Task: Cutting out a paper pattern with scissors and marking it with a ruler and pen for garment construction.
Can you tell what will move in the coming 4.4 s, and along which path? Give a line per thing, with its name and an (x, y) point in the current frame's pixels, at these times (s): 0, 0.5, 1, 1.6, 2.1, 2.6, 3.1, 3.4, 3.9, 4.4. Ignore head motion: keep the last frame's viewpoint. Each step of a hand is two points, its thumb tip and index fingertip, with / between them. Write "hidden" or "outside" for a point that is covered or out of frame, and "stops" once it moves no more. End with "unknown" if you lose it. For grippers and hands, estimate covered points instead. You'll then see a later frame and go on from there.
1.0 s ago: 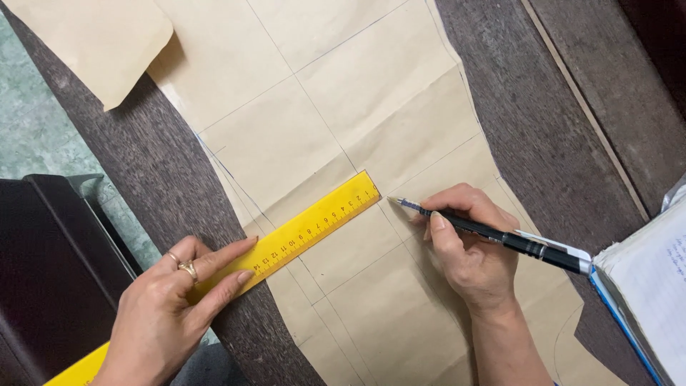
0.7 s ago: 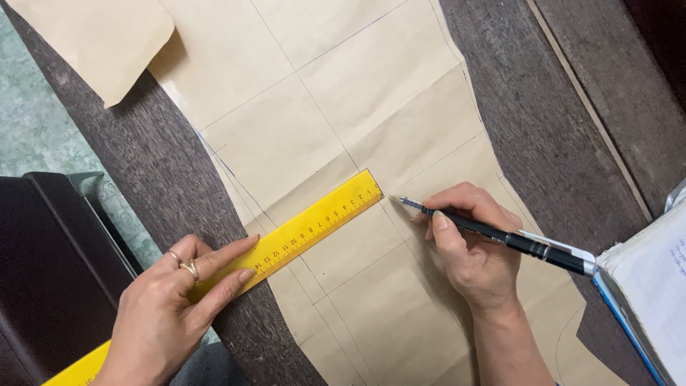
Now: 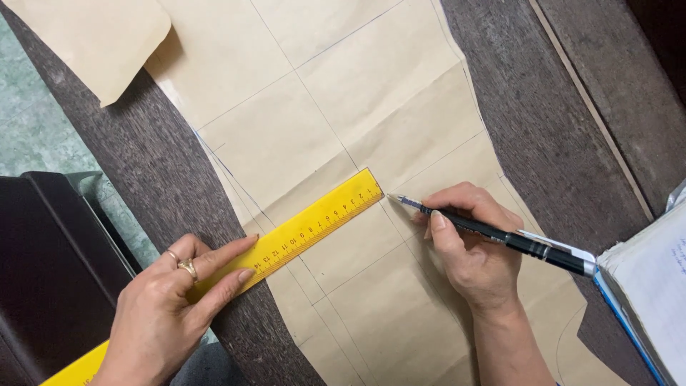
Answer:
yellow ruler: (242, 268) (241, 269) (242, 269) (242, 268) (242, 268) (242, 268) (242, 268) (242, 269) (269, 305) (265, 306)
black pen: (495, 234) (495, 235) (493, 235) (492, 235) (496, 237) (479, 241) (478, 240) (486, 241) (526, 220) (531, 255)
left hand: (241, 279)/(249, 237) (242, 280)/(249, 238) (242, 281)/(249, 237) (242, 280)/(249, 238) (240, 280)/(248, 238) (241, 279)/(248, 237) (241, 280)/(249, 238) (242, 278)/(249, 236) (270, 316)/(276, 274) (269, 316)/(276, 273)
right hand: (435, 211)/(426, 205) (433, 213)/(426, 209) (429, 214)/(422, 210) (430, 212)/(421, 210) (433, 218)/(423, 214) (418, 221)/(408, 215) (419, 222)/(409, 216) (425, 224)/(415, 220) (465, 205)/(454, 202) (468, 238)/(459, 231)

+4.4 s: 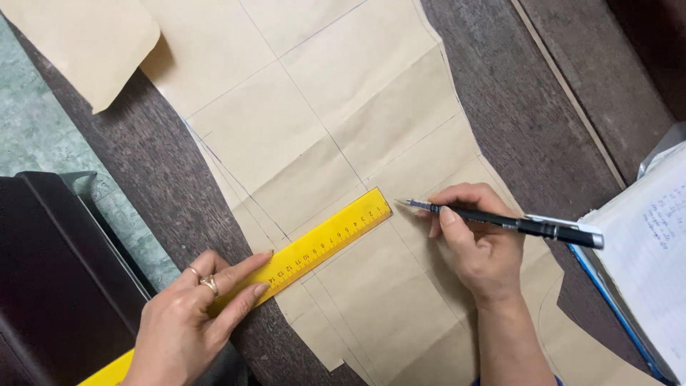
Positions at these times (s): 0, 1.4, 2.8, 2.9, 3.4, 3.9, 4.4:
black pen: (502, 221) (500, 231) (499, 232) (499, 232) (500, 233) (485, 240) (487, 241)
right hand: (443, 208)/(435, 203) (436, 223)/(427, 219) (436, 222)/(426, 224) (434, 223)/(425, 222) (436, 224)/(426, 223) (421, 231)/(410, 232) (422, 231)/(410, 231)

